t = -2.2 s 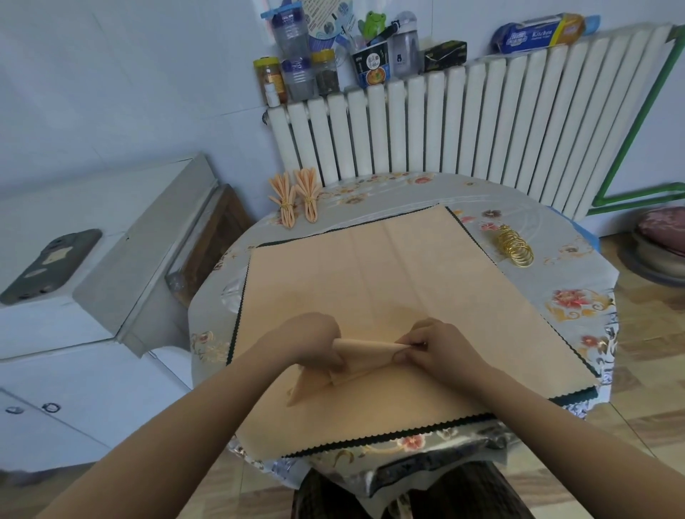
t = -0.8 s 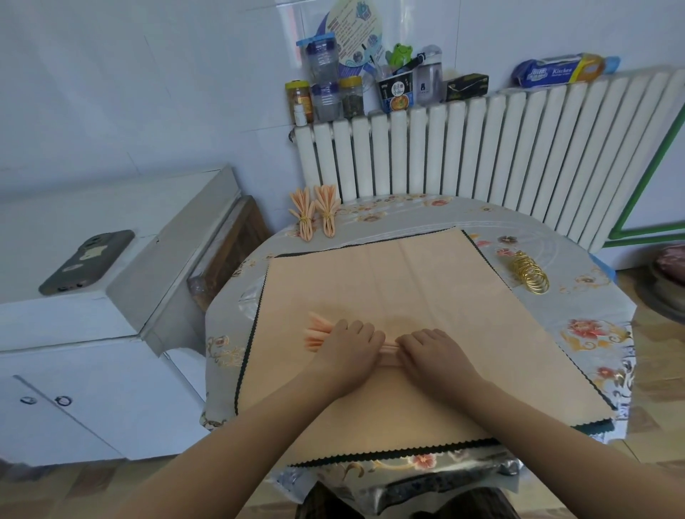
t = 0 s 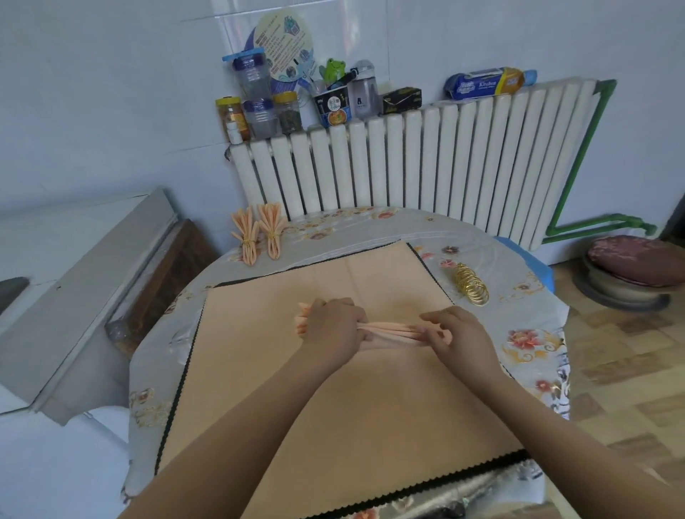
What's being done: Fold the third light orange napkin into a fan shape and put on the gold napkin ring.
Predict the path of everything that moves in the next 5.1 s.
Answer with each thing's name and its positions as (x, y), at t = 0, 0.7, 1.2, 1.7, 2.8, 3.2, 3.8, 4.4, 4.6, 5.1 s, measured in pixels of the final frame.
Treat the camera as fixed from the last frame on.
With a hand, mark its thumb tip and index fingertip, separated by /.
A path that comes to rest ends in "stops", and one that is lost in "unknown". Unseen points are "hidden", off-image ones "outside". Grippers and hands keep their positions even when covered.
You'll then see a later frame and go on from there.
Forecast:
light orange napkin (fan-folded): (371, 332) (384, 304) (368, 321) (349, 365) (338, 409) (332, 354) (313, 255) (300, 229) (301, 226) (299, 223)
gold leaf napkin ring: hidden (477, 291) (471, 312) (392, 369) (339, 409) (333, 356) (314, 256) (301, 230) stops
left hand: (370, 328)/(366, 320) (389, 300)/(383, 295) (371, 316)/(369, 311) (353, 357)/(355, 347) (324, 384)/(322, 393) (308, 334)/(315, 344) (301, 246)/(307, 251) (300, 229)/(298, 231) (301, 226)/(300, 229) (295, 225)/(290, 229)
right hand: (416, 329)/(417, 321) (467, 296)/(482, 295) (454, 319)/(464, 301) (381, 392)/(383, 359) (333, 383)/(340, 391) (337, 336)/(336, 343) (320, 245)/(319, 248) (306, 225)/(307, 228) (308, 221)/(308, 226) (315, 227)/(315, 227)

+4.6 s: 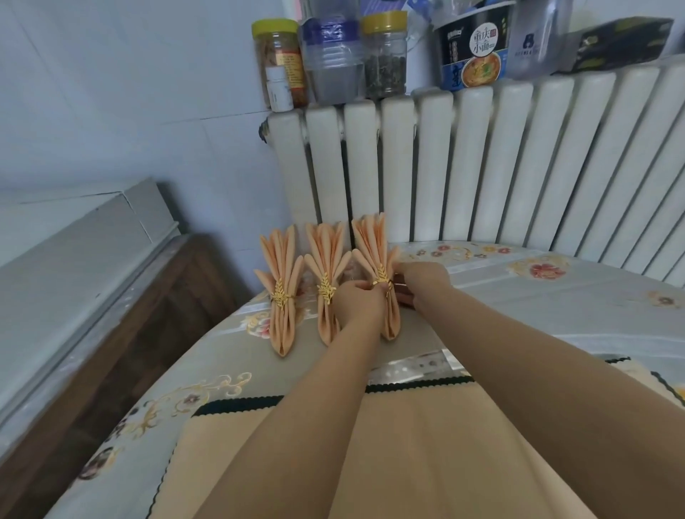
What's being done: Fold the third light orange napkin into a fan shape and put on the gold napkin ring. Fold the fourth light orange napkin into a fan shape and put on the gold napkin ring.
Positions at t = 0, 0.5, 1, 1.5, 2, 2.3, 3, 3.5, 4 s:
light orange cloth napkin: (428, 465) (428, 465) (428, 465) (428, 465) (428, 465) (428, 465) (428, 465) (431, 470) (426, 489)
left hand: (383, 280)/(378, 284) (376, 285)/(363, 285) (405, 479)/(398, 446) unknown
right hand: (392, 268)/(391, 276) (412, 289)/(410, 285) (452, 482)/(433, 440) unknown

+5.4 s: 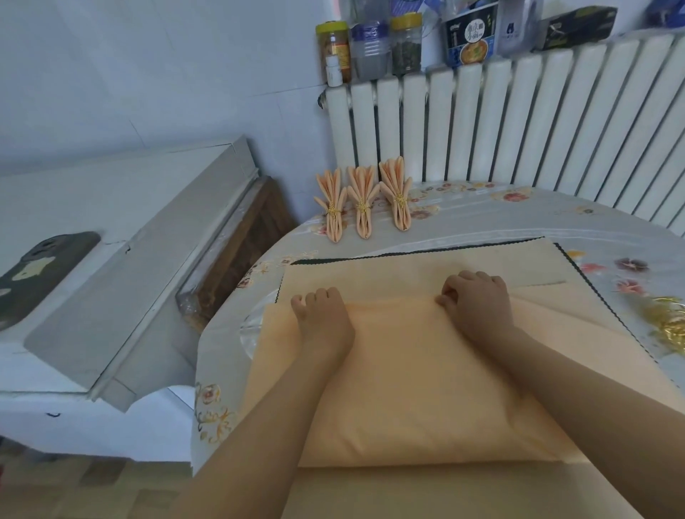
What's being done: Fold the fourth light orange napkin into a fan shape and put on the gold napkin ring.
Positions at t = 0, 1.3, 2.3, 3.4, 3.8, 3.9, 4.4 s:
light orange cloth napkin: (428, 375) (414, 358) (417, 361) (432, 354) (438, 356) (436, 359) (434, 367)
left hand: (330, 311)/(336, 299) (481, 400)/(448, 351) (491, 413)/(450, 350) (370, 395)/(358, 354) (326, 397)/(309, 364) (311, 371)/(299, 359) (316, 325)/(306, 298)
right hand: (440, 291)/(447, 292) (655, 409)/(661, 388) (607, 302)/(585, 275) (453, 384)/(452, 354) (401, 407)/(404, 369) (398, 411)/(404, 370) (403, 418)/(402, 367)

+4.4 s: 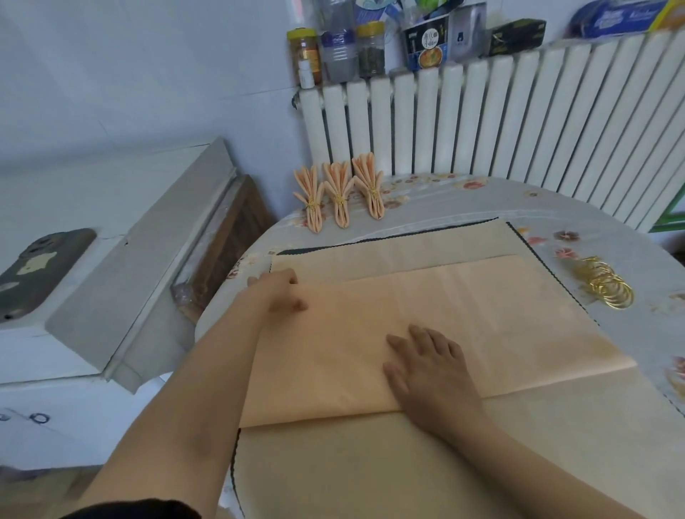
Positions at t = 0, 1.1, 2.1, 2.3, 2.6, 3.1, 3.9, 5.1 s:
light orange cloth napkin: (412, 337) (426, 339) (431, 337) (437, 337) (432, 334) (427, 332) (424, 335) (426, 350)
left hand: (306, 304)/(295, 281) (349, 371)/(346, 342) (353, 378)/(344, 341) (359, 374)/(349, 334) (385, 320)/(377, 293) (384, 307)/(378, 279) (385, 308)/(377, 280) (415, 322)/(415, 298)
right hand: (389, 363)/(386, 329) (394, 356)/(399, 359) (399, 381)/(392, 358) (418, 404)/(395, 369) (411, 403)/(398, 380) (432, 348)/(418, 329) (496, 248)/(499, 256) (432, 380)/(433, 381)

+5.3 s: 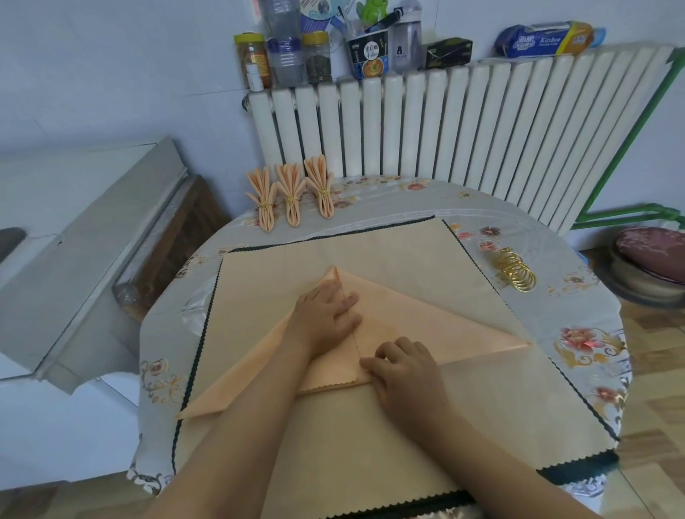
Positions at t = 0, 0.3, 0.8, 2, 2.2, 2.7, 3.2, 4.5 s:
light orange cloth napkin: (362, 335) (363, 335) (361, 336) (362, 333) (370, 329) stops
left hand: (359, 312)/(356, 291) (357, 314)/(357, 293) (355, 309)/(354, 292) (277, 359)/(283, 357) (298, 311)/(313, 314) (327, 290)/(324, 278) (310, 293)/(310, 282) (320, 276)/(322, 279)
right hand: (372, 367)/(366, 367) (370, 372)/(369, 377) (356, 382)/(352, 380) (353, 383)/(362, 387) (351, 382)/(363, 386) (350, 370)/(367, 378) (348, 373)/(368, 379) (351, 376)/(369, 375)

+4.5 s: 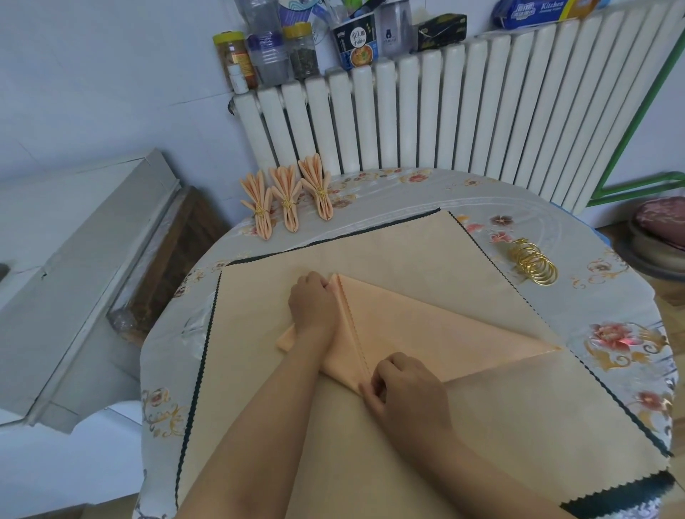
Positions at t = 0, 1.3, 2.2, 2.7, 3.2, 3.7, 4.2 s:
light orange cloth napkin: (380, 334) (380, 341) (367, 352) (365, 367) (361, 355) stops
left hand: (321, 284)/(324, 287) (375, 391)/(378, 374) (378, 395)/(379, 392) (379, 413)/(363, 412) (376, 415)/(365, 371) (382, 400)/(383, 356) (359, 380)/(376, 360)
right hand: (362, 393)/(380, 393) (402, 414)/(397, 411) (476, 355)/(461, 350) (387, 310)/(376, 303) (374, 306)/(375, 285) (369, 301)/(369, 300) (379, 419)/(379, 409)

